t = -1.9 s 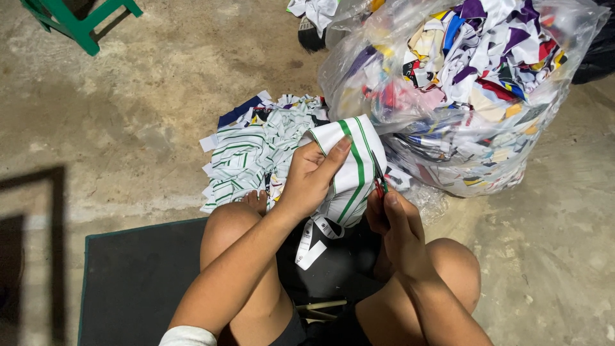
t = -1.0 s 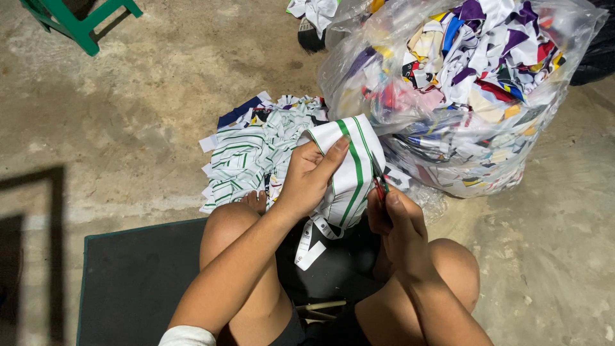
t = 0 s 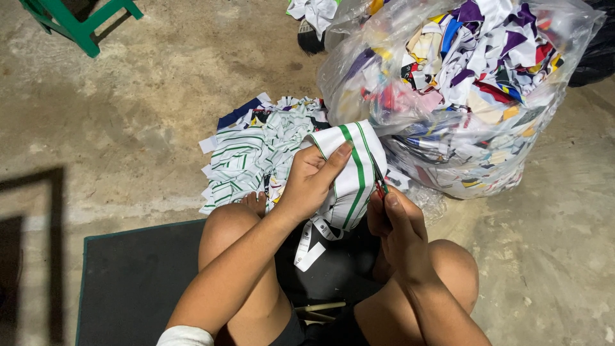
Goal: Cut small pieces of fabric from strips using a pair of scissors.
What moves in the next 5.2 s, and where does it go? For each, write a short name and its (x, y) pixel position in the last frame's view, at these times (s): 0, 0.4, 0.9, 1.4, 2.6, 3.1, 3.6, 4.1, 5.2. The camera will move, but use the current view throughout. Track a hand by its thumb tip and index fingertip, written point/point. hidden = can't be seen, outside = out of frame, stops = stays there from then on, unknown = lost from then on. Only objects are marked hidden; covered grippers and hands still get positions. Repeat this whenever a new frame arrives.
white fabric piece with green stripes: (354, 173) (354, 173) (341, 165) (358, 198) (364, 207) (377, 201) (345, 195) (335, 147) (347, 165)
red and green thread snips: (381, 184) (381, 184) (395, 196) (399, 184) (417, 162) (443, 158) (432, 160) (372, 192) (373, 188)
left hand: (341, 152)/(353, 149) (343, 152)/(353, 153) (327, 129)/(342, 144) (361, 190)/(362, 190) (360, 161)/(367, 137) (384, 208)/(400, 157) (350, 158)/(352, 134) (345, 168)/(334, 114) (361, 177)/(347, 120)
right hand: (391, 192)/(375, 215) (390, 194)/(377, 218) (399, 198)/(378, 213) (382, 187)/(391, 222) (403, 180)/(408, 195) (425, 172)/(429, 192) (427, 172)/(401, 172) (387, 201)/(365, 214) (385, 199)/(361, 220)

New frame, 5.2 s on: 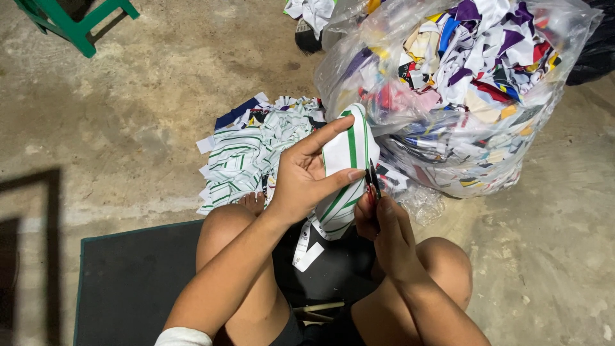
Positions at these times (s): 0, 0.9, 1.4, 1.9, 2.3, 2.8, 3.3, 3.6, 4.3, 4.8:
white fabric piece with green stripes: (346, 163) (351, 163) (351, 163) (350, 163) (350, 163) (353, 164) (355, 165) (354, 164) (353, 164) (358, 166)
left hand: (361, 175)/(346, 118) (360, 167)/(346, 122) (360, 170)/(346, 126) (359, 170)/(346, 129) (359, 171)/(346, 129) (360, 172)/(349, 132) (364, 174)/(353, 133) (363, 174)/(352, 132) (362, 175)/(351, 134) (367, 177)/(356, 137)

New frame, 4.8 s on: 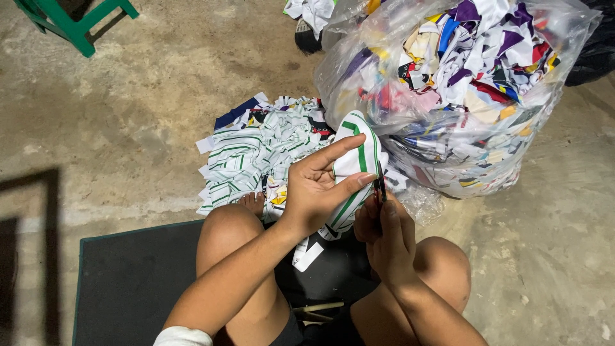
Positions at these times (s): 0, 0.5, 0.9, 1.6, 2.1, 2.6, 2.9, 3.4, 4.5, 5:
white fabric piece with green stripes: (357, 166) (359, 167) (358, 167) (360, 170) (364, 171) (367, 173) (369, 175) (372, 175) (356, 167) (362, 169)
red and green thread snips: (381, 190) (381, 190) (382, 191) (383, 192) (387, 193) (391, 195) (393, 196) (396, 196) (386, 199) (387, 196)
left hand: (366, 177)/(356, 137) (366, 179)/(357, 137) (367, 179)/(358, 137) (371, 181)/(362, 139) (374, 185)/(368, 144) (377, 187)/(372, 146) (379, 188)/(374, 147) (382, 193)/(380, 154) (371, 180)/(357, 139) (374, 182)/(363, 144)
right hand: (390, 200)/(367, 218) (391, 202)/(368, 221) (394, 201)/(369, 218) (393, 201)/(370, 221) (397, 204)/(372, 220) (400, 203)/(376, 219) (401, 205)/(376, 220) (402, 205)/(386, 223) (394, 206)/(378, 223) (394, 207)/(384, 228)

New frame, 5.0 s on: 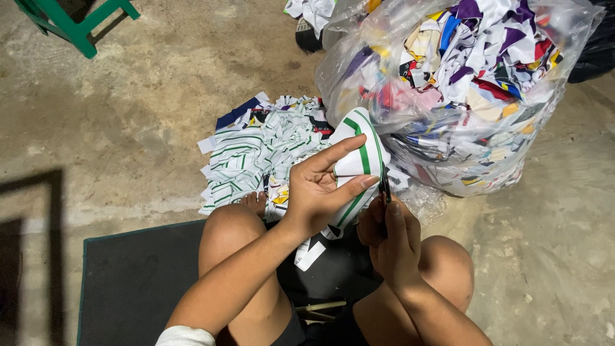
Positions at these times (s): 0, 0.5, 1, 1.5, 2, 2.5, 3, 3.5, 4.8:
white fabric piece with green stripes: (359, 166) (359, 168) (363, 170) (367, 171) (368, 172) (356, 168) (356, 172) (350, 197) (363, 190)
red and green thread snips: (385, 193) (387, 194) (388, 195) (394, 194) (394, 195) (389, 192) (407, 171) (405, 188) (403, 227)
left hand: (372, 180)/(361, 141) (372, 184)/(363, 144) (375, 187)/(367, 146) (377, 191)/(372, 152) (379, 192)/(373, 153) (369, 180)/(360, 142) (363, 165)/(370, 138) (361, 162)/(364, 123) (347, 200)/(350, 201)
right hand: (392, 204)/(382, 225) (394, 205)/(385, 226) (395, 206)/(386, 230) (401, 206)/(384, 223) (401, 203)/(386, 224) (402, 200)/(386, 217) (384, 181)/(371, 172) (376, 185)/(378, 183) (381, 215)/(384, 201)

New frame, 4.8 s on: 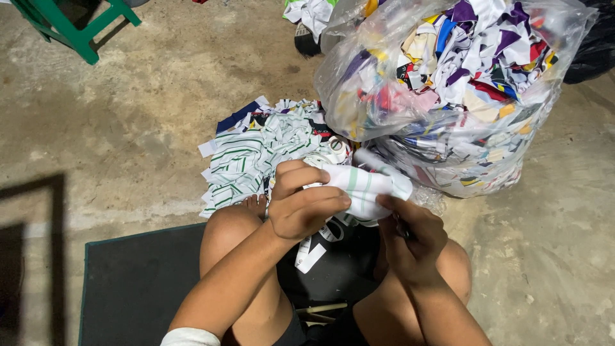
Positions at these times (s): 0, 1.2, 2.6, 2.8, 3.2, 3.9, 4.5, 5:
white fabric piece with green stripes: (362, 190) (336, 164) (350, 164) stops
red and green thread snips: (402, 227) (374, 178) stops
left hand: (346, 200)/(349, 201) (317, 130)/(327, 118) (350, 151)/(357, 135) (350, 150)/(358, 135) (348, 152)/(357, 135) (348, 154)/(357, 136) (343, 150)/(353, 135) (343, 152)/(352, 139)
right hand: (381, 215)/(383, 201) (386, 192)/(359, 175) (388, 186)/(361, 179) (388, 186)/(362, 180) (390, 188)/(363, 181) (392, 186)/(365, 180) (389, 189)/(363, 184) (389, 190)/(364, 185)

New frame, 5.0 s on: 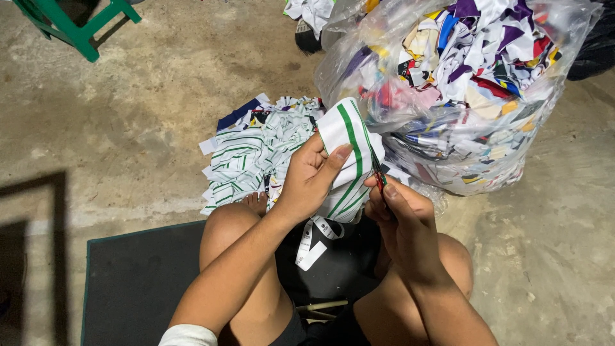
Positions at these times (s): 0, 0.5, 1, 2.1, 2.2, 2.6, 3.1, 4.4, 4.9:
red and green thread snips: (379, 175) (379, 176) (381, 178) (388, 178) (388, 178) (390, 179) stops
left hand: (343, 149)/(351, 137) (345, 150)/(353, 138) (341, 152)/(349, 144) (358, 169)/(364, 154) (359, 168)/(366, 154) (359, 168)/(367, 155) (358, 167)/(367, 154) (355, 167)/(367, 154) (352, 159)/(364, 141)
right hand: (389, 188)/(364, 183) (389, 190)/(365, 186) (393, 191)/(366, 186) (398, 190)/(370, 184) (398, 190)/(371, 184) (399, 191)/(372, 185) (400, 192)/(373, 186) (397, 193)/(372, 193) (405, 193)/(374, 186)

